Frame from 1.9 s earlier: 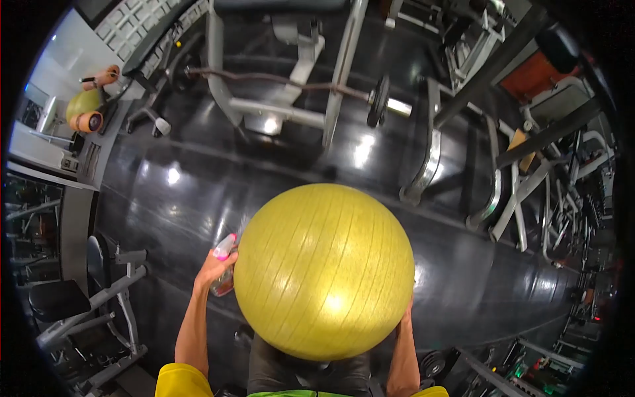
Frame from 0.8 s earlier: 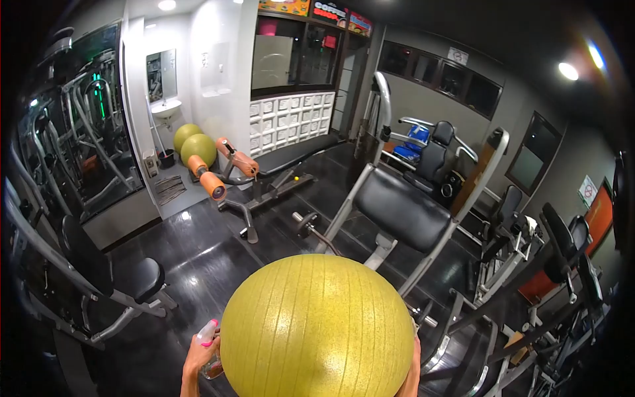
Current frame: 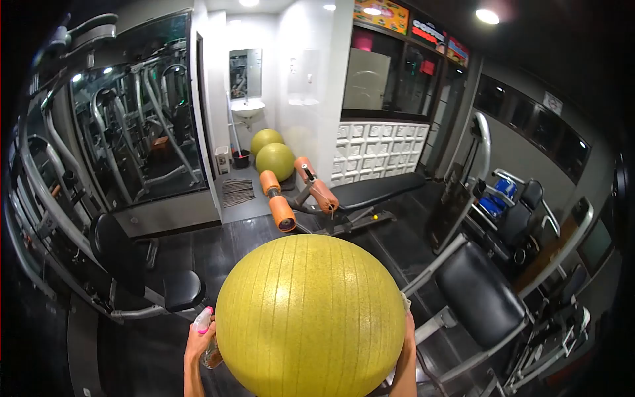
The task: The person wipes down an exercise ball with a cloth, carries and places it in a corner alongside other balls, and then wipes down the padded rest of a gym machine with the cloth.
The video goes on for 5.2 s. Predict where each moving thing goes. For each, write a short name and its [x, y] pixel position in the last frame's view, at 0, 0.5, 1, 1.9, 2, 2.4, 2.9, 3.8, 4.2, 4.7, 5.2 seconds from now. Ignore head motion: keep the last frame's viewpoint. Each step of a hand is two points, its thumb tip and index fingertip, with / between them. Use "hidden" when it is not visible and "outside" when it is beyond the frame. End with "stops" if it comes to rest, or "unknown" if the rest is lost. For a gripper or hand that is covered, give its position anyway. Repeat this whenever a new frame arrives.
yellow exercise ball: [311, 320] [273, 248] [256, 206] [249, 166] [248, 166] [240, 153] [247, 138] [261, 126] [262, 120] [270, 112] [276, 112]
clear spray bottle with pink nozzle: [206, 335] [191, 285] [185, 229] [197, 173] [197, 171] [199, 153] [214, 142] [231, 129] [234, 122] [247, 112] [259, 111]
beige cleaning cloth: [406, 303] [353, 226] [327, 198] hidden hidden hidden [286, 146] [295, 131] [296, 125] stops
left hand: [215, 322]/[214, 313] [196, 268]/[195, 267] [192, 218]/[190, 217] [203, 166]/[201, 168] [203, 164]/[201, 166] [205, 147]/[205, 151] [219, 138]/[221, 140] [236, 126]/[236, 128] [238, 119]/[239, 122] [252, 110]/[252, 111] [263, 109]/[264, 112]
right hand: [399, 307]/[394, 299] [352, 227]/[349, 226] [325, 199]/[324, 198] unknown

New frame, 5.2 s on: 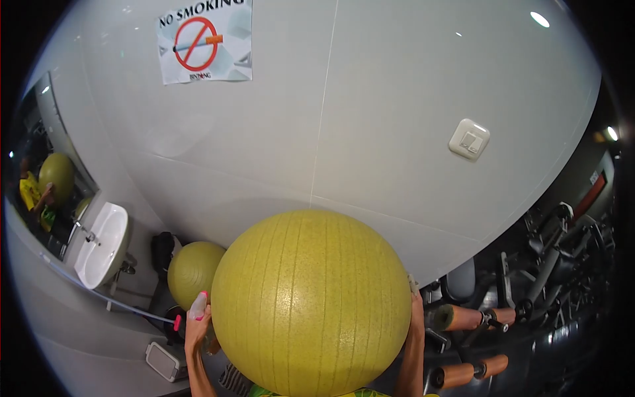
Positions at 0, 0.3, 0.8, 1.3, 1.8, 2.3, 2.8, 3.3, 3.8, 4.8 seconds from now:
yellow exercise ball: [312, 303] [290, 303] [229, 289] [222, 293] [228, 289] [216, 288] [221, 287] [219, 279] stops
clear spray bottle with pink nozzle: [201, 317] [183, 280] [150, 250] [150, 261] [154, 260] [147, 259] [161, 258] [153, 247] [126, 250] [227, 370]
beige cleaning cloth: [413, 285] [388, 305] [296, 300] [278, 298] [291, 292] [269, 287] [267, 281] [272, 267] [279, 279] outside
left hand: [210, 304]/[207, 297] [191, 272]/[193, 269] [158, 246]/[161, 245] [159, 255]/[162, 251] [162, 253]/[165, 251] [154, 257]/[156, 250] [168, 261]/[168, 255] [160, 246]/[161, 241] [133, 247]/[137, 236] [239, 386]/[249, 380]
right hand: [409, 287]/[406, 277] [377, 309]/[377, 298] [287, 302]/[294, 295] [271, 299]/[276, 295] [288, 292]/[297, 292] [262, 292]/[271, 290] [260, 287]/[268, 284] [266, 267]/[276, 267] [281, 283]/[287, 279] outside

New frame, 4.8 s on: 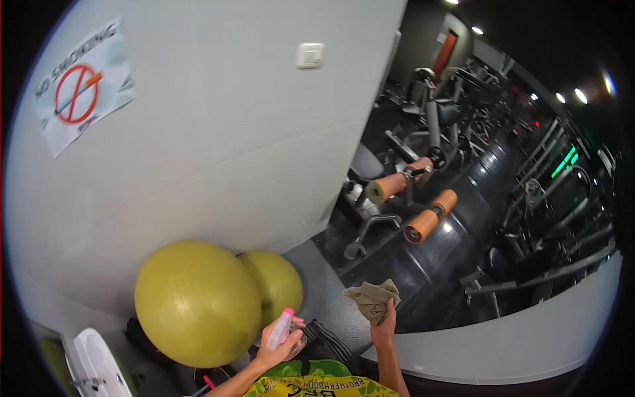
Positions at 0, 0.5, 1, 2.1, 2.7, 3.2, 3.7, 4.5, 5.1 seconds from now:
clear spray bottle with pink nozzle: [282, 332] [352, 304] [406, 241] [473, 203] [482, 180] [484, 164] [484, 157] [472, 136] [466, 127]
beige cleaning cloth: [373, 299] [401, 288] [429, 270] [482, 213] [493, 193] [496, 177] [495, 164] [495, 143] [482, 135]
left hand: [302, 333]/[302, 323] [368, 306]/[366, 295] [417, 251]/[415, 237] [478, 212]/[480, 206] [488, 185]/[487, 183] [488, 169]/[487, 164] [485, 157]/[483, 154] [474, 136]/[472, 134] [468, 127]/[466, 125]
right hand: [395, 300]/[386, 291] [414, 287]/[403, 284] [446, 272]/[436, 268] [487, 214]/[483, 213] [499, 194]/[495, 197] [504, 178]/[499, 179] [499, 164]/[498, 166] [500, 142]/[494, 139] [487, 132]/[480, 131]

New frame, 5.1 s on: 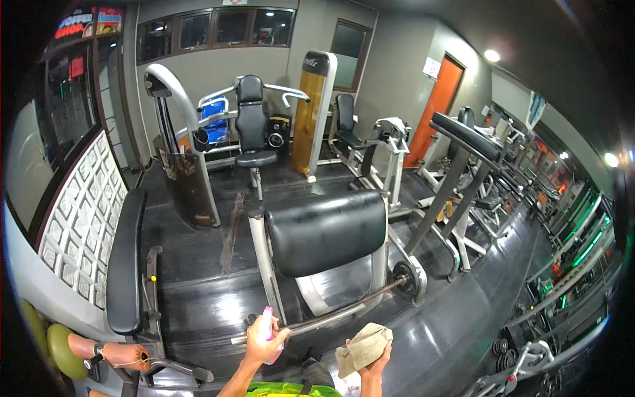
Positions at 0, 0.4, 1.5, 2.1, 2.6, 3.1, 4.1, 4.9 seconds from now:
clear spray bottle with pink nozzle: [268, 332] [295, 305] [346, 265] [297, 274] [303, 258] [312, 248] [304, 256] [281, 277]
beige cleaning cloth: [364, 348] [384, 308] [387, 273] [295, 213] [328, 214] [323, 212] [292, 223] [271, 223]
left hand: [286, 331]/[276, 325] [305, 295]/[300, 298] [358, 260]/[353, 257] [307, 269]/[302, 261] [314, 257]/[310, 244] [324, 249]/[308, 236] [321, 255]/[308, 246] [294, 271]/[285, 266]
right hand: [395, 340]/[375, 328] [407, 297]/[390, 291] [394, 269]/[392, 264] [280, 224]/[284, 211] [329, 221]/[325, 215] [318, 215]/[319, 211] [291, 229]/[287, 226] [272, 230]/[270, 224]

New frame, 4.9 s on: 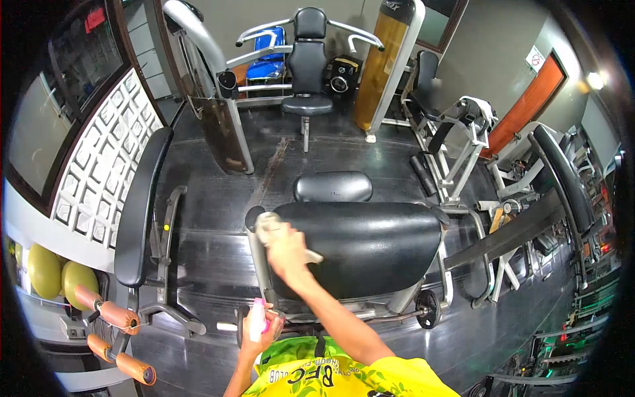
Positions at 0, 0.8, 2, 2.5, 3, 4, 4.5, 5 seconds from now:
clear spray bottle with pink nozzle: [260, 321] [292, 328] [309, 355] [308, 350] [310, 346] stops
beige cleaning cloth: [276, 231] [390, 232] [305, 246] [370, 248] [389, 240] [428, 236] [311, 252] [434, 236]
left hand: [278, 318]/[271, 307] [315, 331]/[302, 318] [325, 352]/[320, 344] [322, 347]/[318, 339] [326, 343]/[323, 336] stops
right hand: [274, 243]/[274, 232] [385, 235]/[389, 238] [304, 261]/[306, 253] [373, 264]/[372, 254] [382, 248]/[389, 242] [430, 251]/[432, 238] [315, 270]/[316, 261] [428, 245]/[435, 240]

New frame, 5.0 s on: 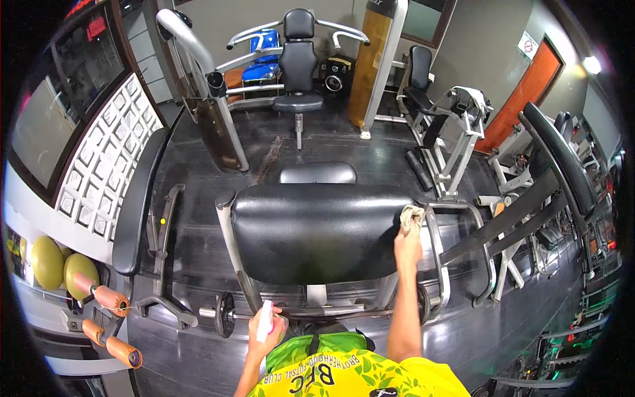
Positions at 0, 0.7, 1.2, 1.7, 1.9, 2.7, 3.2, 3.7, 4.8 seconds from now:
clear spray bottle with pink nozzle: [266, 322] [272, 320] [276, 322] [279, 323] [282, 322] [279, 324] [282, 321] [286, 317] [284, 316]
beige cleaning cloth: [411, 218] [369, 218] [339, 236] [378, 237] [390, 241] [372, 264] [391, 258] [398, 251] [404, 267]
left hand: [281, 320]/[279, 312] [289, 318]/[286, 312] [291, 321]/[289, 314] [294, 322]/[293, 315] [298, 321]/[296, 314] [296, 325]/[294, 317] [298, 322]/[296, 315] [302, 317]/[300, 310] [300, 316]/[298, 308]
right hand: [404, 227]/[412, 223] [371, 231]/[374, 223] [337, 253]/[340, 238] [375, 251]/[381, 238] [393, 257]/[394, 243] [371, 276]/[374, 265] [385, 267]/[392, 260] [388, 257]/[395, 253] [399, 264]/[403, 266]

